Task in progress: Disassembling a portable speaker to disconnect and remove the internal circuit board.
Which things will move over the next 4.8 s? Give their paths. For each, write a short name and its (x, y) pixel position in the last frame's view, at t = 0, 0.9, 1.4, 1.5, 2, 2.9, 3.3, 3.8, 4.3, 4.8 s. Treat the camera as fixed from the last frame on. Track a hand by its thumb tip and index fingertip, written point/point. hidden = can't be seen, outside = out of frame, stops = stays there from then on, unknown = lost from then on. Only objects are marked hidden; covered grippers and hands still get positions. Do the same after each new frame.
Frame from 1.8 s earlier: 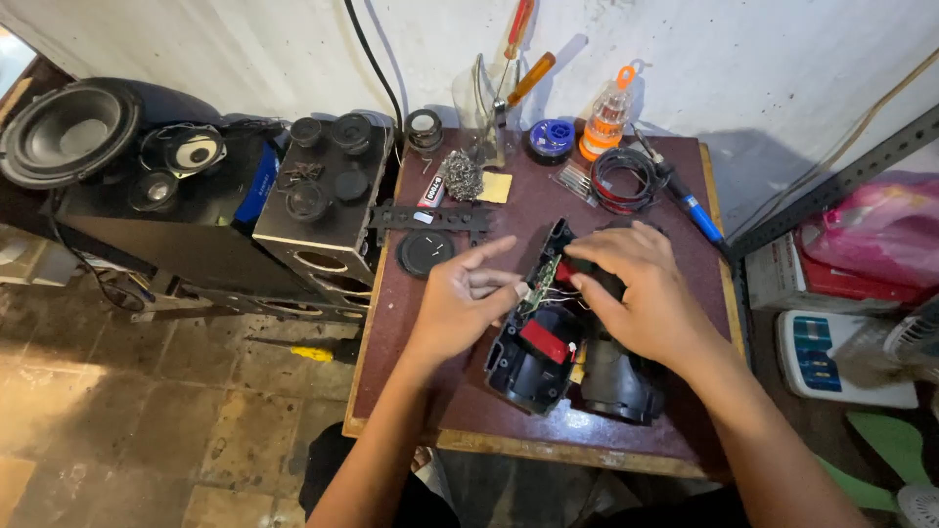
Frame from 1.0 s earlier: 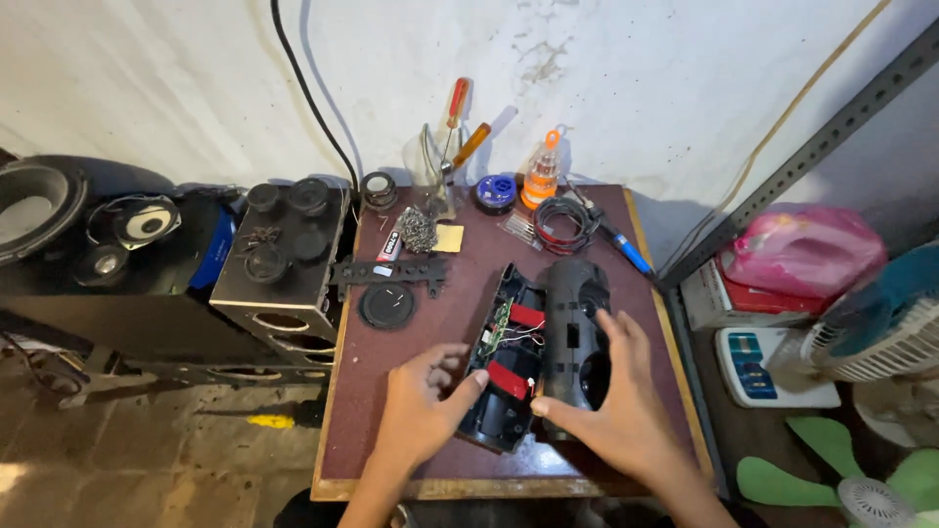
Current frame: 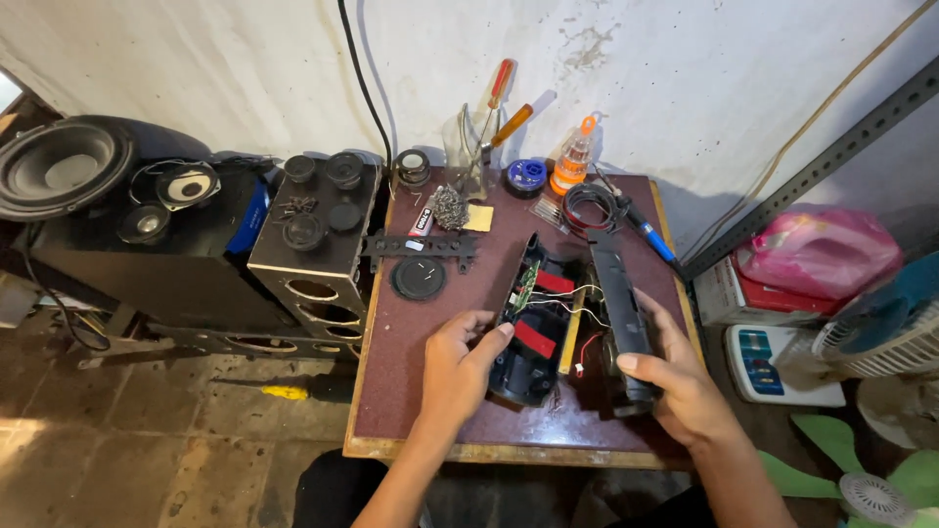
black speaker housing half with red foam pads: (537, 323) (540, 300) (541, 298) (542, 301) (545, 304) (545, 303) (544, 304) (544, 306) (544, 306) (548, 313)
right hand: (626, 358)/(627, 291) (619, 365)/(622, 296) (589, 387)/(639, 295) (585, 392)/(642, 293) (564, 414)/(644, 305) (575, 408)/(634, 305) (573, 408)/(632, 301) (569, 413)/(632, 303) (571, 413)/(635, 307) (582, 398)/(631, 308)

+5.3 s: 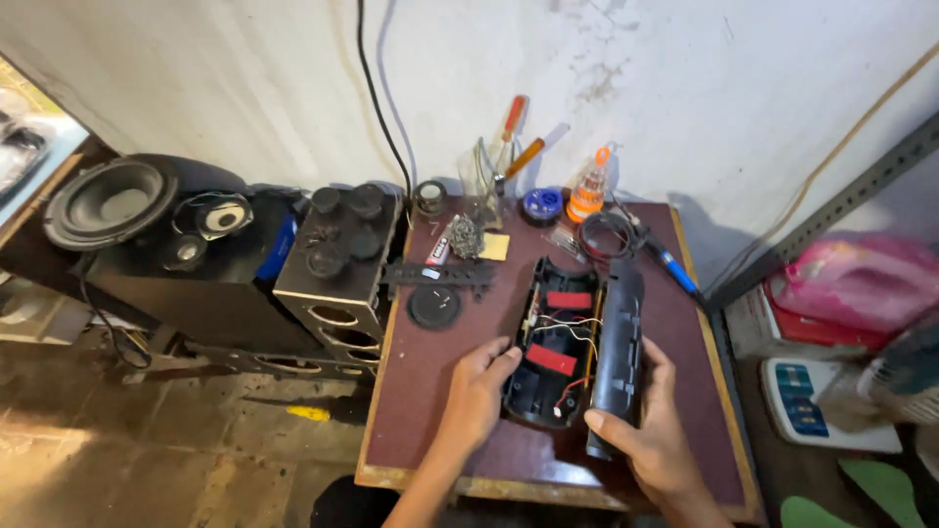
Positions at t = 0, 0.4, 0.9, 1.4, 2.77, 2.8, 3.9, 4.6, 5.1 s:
black speaker housing half with two drivers: (618, 355) (613, 343) (610, 354) (606, 377) stops
right hand: (592, 412)/(633, 341) (594, 386)/(630, 325) (598, 332)/(619, 295) (547, 305)/(545, 303) (541, 303)/(536, 298) (542, 303)/(536, 299) stops

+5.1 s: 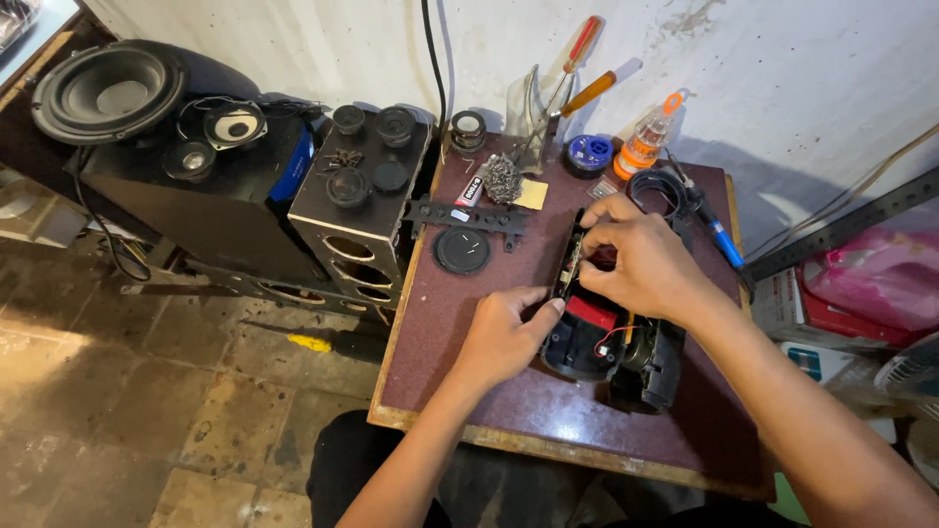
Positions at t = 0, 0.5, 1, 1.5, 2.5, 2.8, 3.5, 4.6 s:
black speaker housing half with red foam pads: (590, 304) (589, 303) (589, 304) (593, 298) (604, 292) (604, 290) (587, 261) (589, 271)
black speaker housing half with two drivers: (647, 345) (647, 345) (647, 345) (647, 345) (663, 321) (661, 316) (683, 260) (678, 269)
small green and tan circuit board: (569, 265) (570, 267) (571, 267) (576, 265) (583, 261) (581, 261) (548, 285) (551, 304)
left hand: (563, 301)/(558, 291) (568, 303)/(563, 293) (567, 302)/(561, 289) (566, 303)/(568, 295) (580, 301)/(568, 290) (569, 302)/(567, 288) (564, 313)/(571, 297) (553, 323)/(542, 326)
right hand: (579, 257)/(586, 258) (581, 264)/(590, 258) (579, 263)/(588, 260) (607, 260)/(594, 257) (653, 259)/(679, 243) (661, 260)/(696, 243) (650, 307)/(730, 260) (651, 327)/(722, 284)

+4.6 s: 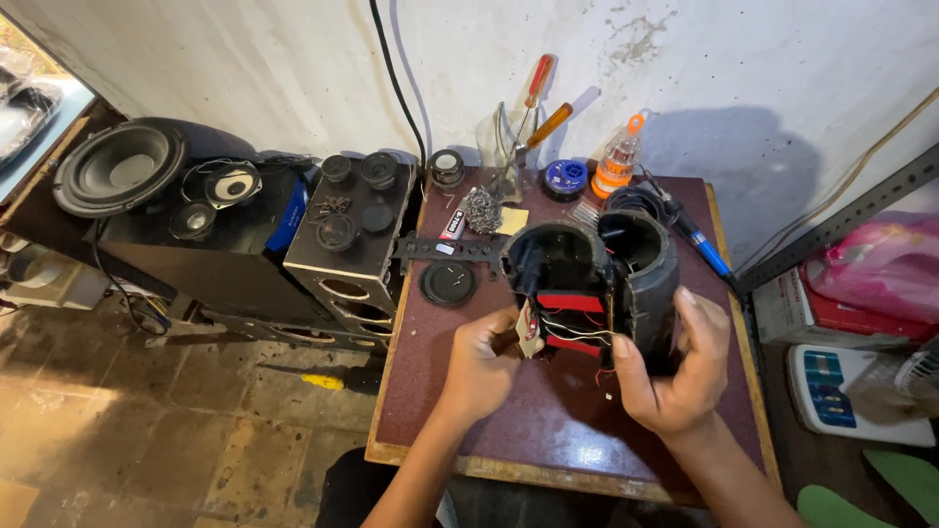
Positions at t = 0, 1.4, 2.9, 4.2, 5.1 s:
black speaker housing half with red foam pads: (563, 293) (590, 340) (585, 430) (592, 442) (608, 339)
black speaker housing half with two drivers: (643, 286) (626, 239) (620, 308) (589, 312) (534, 306)
small green and tan circuit board: (530, 329) (562, 301) hidden hidden hidden
left hand: (535, 347)/(521, 351) (567, 353)/(543, 330) (578, 382)/(569, 363) (549, 388)/(576, 344) (513, 316)/(548, 341)
right hand: (623, 345)/(685, 297) (600, 277)/(630, 226) (558, 263)/(563, 254) (636, 358)/(641, 363) (517, 368)/(546, 351)

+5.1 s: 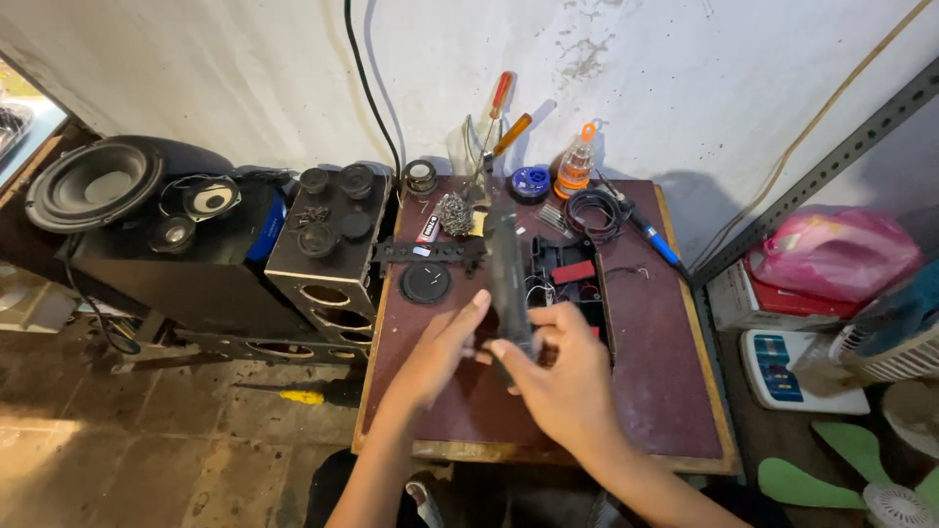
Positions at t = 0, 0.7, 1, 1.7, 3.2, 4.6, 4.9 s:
black speaker housing half with red foam pads: (572, 290) (572, 290) (564, 308) (574, 263) (560, 205) (550, 198) (546, 206)
black speaker housing half with two drivers: (508, 290) (496, 310) (498, 311) (506, 328) stops
small green and tan circuit board: hidden (535, 301) (535, 301) (543, 281) (540, 243) (528, 248) (529, 250)
left hand: (489, 298)/(522, 323) (505, 293)/(476, 277) (495, 298)/(476, 278) (494, 282)/(454, 270) (524, 275)/(523, 246) (517, 250)/(494, 222) (502, 207)/(502, 183)
right hand: (495, 346)/(520, 331) (580, 277)/(597, 255) (575, 285)/(583, 276) (569, 248)/(570, 230) (578, 235)/(592, 206) (568, 236)/(585, 210) (568, 241)/(579, 210)

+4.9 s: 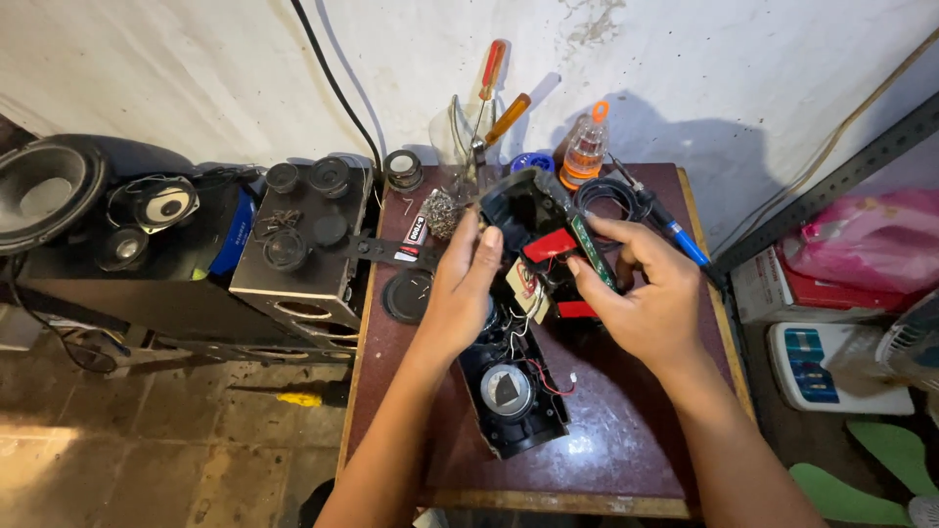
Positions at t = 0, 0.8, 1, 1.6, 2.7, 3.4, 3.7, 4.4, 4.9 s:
black speaker housing half with red foam pads: (549, 255) (549, 257) (547, 254) (535, 240) stops
left hand: (493, 223)/(495, 187) (503, 227)/(502, 193) (501, 228)/(502, 194) (506, 228)/(505, 195) (506, 230)/(509, 203) (505, 230)/(506, 200) (505, 230)/(510, 203) (519, 289)/(500, 199) (529, 287)/(505, 197)
right hand: (578, 259)/(592, 222) (598, 245)/(614, 214) (580, 266)/(580, 265) (546, 290)/(534, 296) (544, 296)/(542, 301) (555, 291)/(531, 296) (556, 294)/(532, 300) stops

